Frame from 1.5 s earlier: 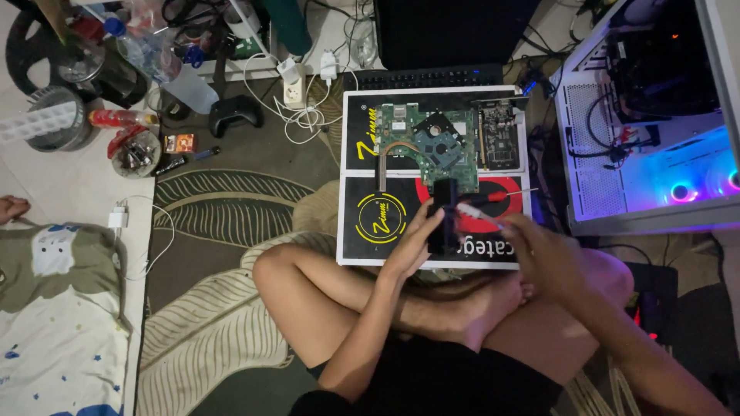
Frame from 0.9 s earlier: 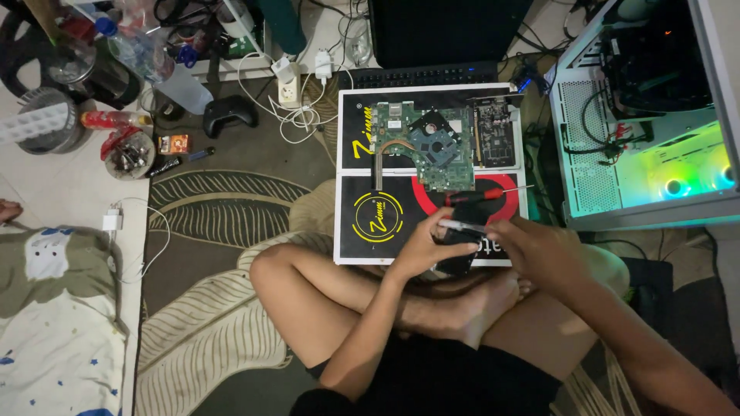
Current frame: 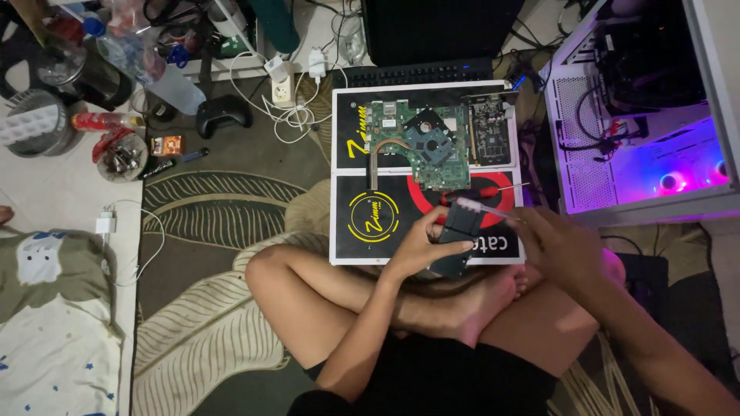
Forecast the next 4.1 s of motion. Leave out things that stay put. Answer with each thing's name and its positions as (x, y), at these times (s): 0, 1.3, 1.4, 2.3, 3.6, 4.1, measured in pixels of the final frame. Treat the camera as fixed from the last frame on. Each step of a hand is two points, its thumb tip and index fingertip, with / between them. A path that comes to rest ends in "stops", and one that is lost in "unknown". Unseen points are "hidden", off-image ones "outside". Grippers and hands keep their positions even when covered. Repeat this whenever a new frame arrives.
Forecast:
black finned heatsink: (457, 238) (454, 240) (455, 241) (450, 238) (434, 212) (436, 211)
toothbrush: (486, 209) (483, 212) (483, 215) (481, 212) (451, 249) (452, 224)
left hand: (465, 246)/(462, 220) (465, 247)/(462, 218) (465, 247)/(461, 220) (463, 242)/(455, 220) (415, 194)/(443, 206) (420, 193)/(446, 204)
right hand: (514, 223)/(510, 219) (522, 227)/(517, 216) (519, 232)/(519, 220) (508, 225)/(507, 225) (460, 254)/(460, 247) (468, 229)/(468, 225)

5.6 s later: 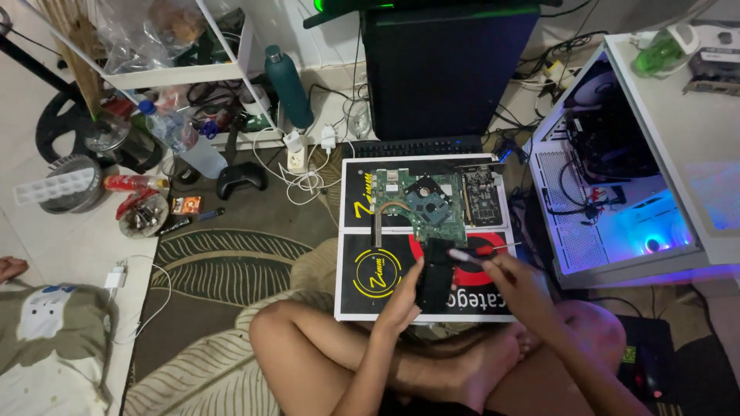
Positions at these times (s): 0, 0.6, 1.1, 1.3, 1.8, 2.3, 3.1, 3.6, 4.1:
black finned heatsink: (436, 276) (430, 284) (419, 268) (428, 273) (432, 278) (434, 280) (435, 282) (435, 278) (438, 291)
toothbrush: (474, 260) (459, 284) (452, 306) (443, 308) (452, 279) (463, 267) (437, 318) (459, 286) (473, 262)
left hand: (427, 256)/(441, 259) (426, 264)/(444, 255) (406, 250)/(433, 247) (420, 256)/(442, 256) (431, 258)/(438, 252) (426, 255)/(430, 254) (438, 260)/(432, 259) (432, 239)/(438, 240) (430, 262)/(451, 270)
right hand: (484, 269)/(489, 271) (476, 289)/(485, 289) (467, 311)/(474, 302) (461, 310)/(465, 305) (476, 287)/(481, 286) (476, 275)/(495, 280) (455, 323)/(467, 316) (485, 297)/(502, 299) (491, 269)/(505, 271)

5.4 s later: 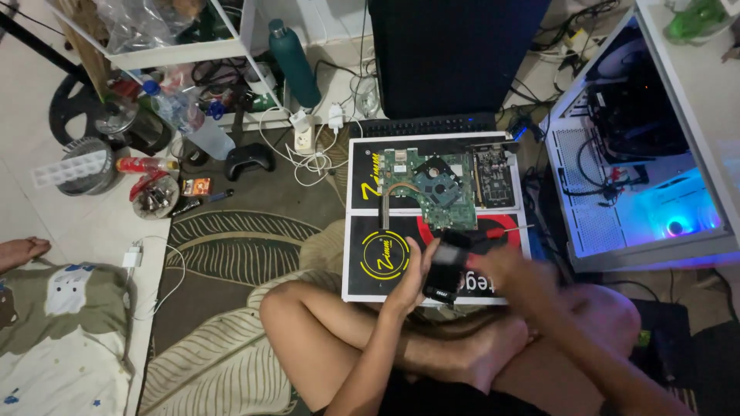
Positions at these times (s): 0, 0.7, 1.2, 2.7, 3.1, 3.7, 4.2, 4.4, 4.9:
toothbrush: (465, 259) (445, 270) (448, 265) (453, 289) (461, 275) (495, 236) (475, 271) (461, 254) (484, 246)
left hand: (407, 236)/(441, 234) (384, 241)/(437, 232) (388, 235)/(440, 228) (437, 239)/(443, 232) (439, 234)/(441, 233) (458, 250)/(440, 227) (459, 259)/(456, 236) (463, 266)/(456, 241) (456, 261)/(454, 237)
right hand: (478, 270)/(487, 273) (458, 274)/(473, 278) (460, 273)/(477, 273) (465, 294)/(481, 295) (478, 277)/(483, 284) (504, 252)/(503, 247) (487, 278)/(486, 276) (471, 262)/(482, 257) (495, 254)/(509, 256)

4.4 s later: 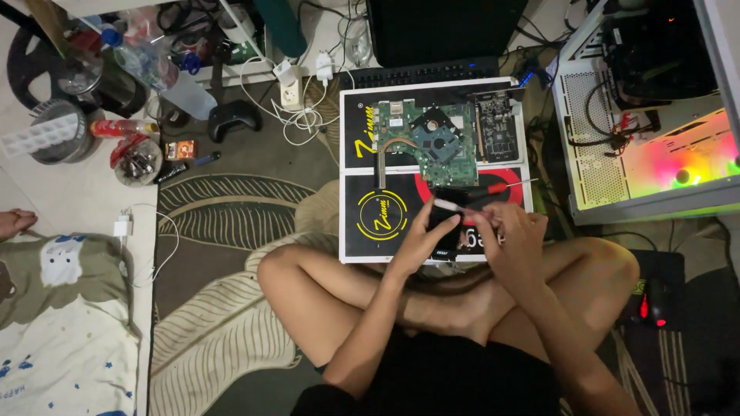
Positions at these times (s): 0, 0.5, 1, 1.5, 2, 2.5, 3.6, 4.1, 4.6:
toothbrush: (460, 209) (485, 200) (450, 202) (489, 202) (490, 212) (450, 209) (469, 219) (453, 222) (452, 229)
left hand: (462, 222)/(455, 196) (455, 217)/(452, 192) (461, 224)/(459, 201) (458, 219)/(454, 195) (457, 225)/(453, 201) (408, 200)/(439, 195) (395, 208)/(443, 185) (388, 209)/(438, 187) (388, 203)/(437, 184)
right hand: (470, 218)/(483, 212) (497, 208)/(511, 209) (460, 204)/(477, 205) (499, 206)/(518, 208) (496, 213)/(514, 217) (458, 213)/(479, 210) (482, 220)/(501, 221) (462, 227)/(485, 224) (459, 232)/(481, 228)

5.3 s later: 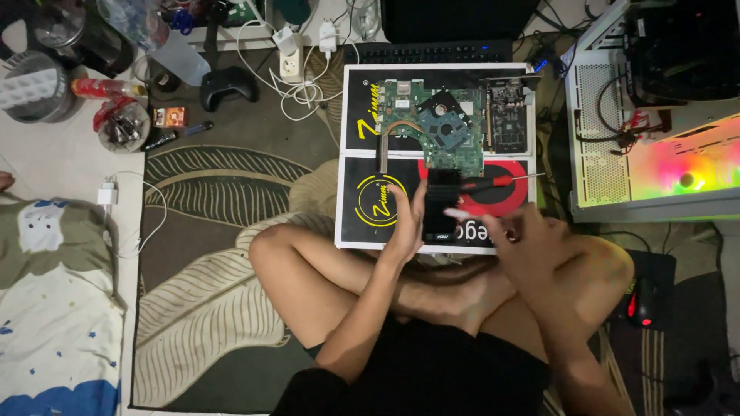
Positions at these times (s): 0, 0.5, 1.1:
toothbrush: (473, 217) (488, 217) (480, 223)

